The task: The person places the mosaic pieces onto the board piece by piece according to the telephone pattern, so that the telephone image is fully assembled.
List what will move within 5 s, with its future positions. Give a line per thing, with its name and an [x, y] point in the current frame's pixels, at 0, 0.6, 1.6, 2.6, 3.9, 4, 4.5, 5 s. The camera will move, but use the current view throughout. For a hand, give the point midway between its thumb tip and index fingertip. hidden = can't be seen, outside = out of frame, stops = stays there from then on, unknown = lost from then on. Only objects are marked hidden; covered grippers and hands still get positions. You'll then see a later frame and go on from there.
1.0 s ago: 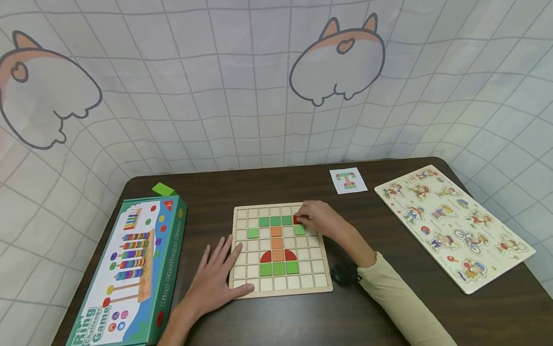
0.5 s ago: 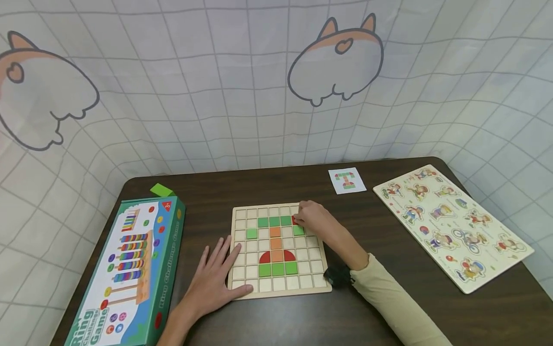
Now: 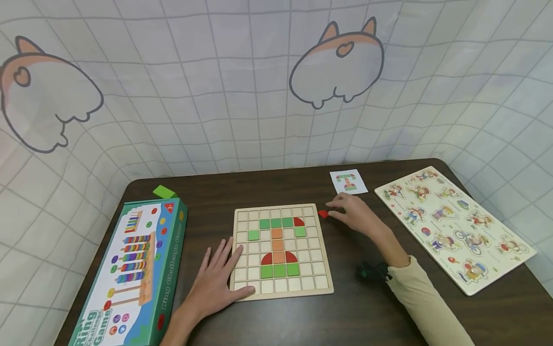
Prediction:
red quarter-circle mosaic piece: [323, 214] [323, 212] [313, 204] [253, 224] stops
right hand: [323, 209] [317, 210] [308, 207] [251, 224] stops

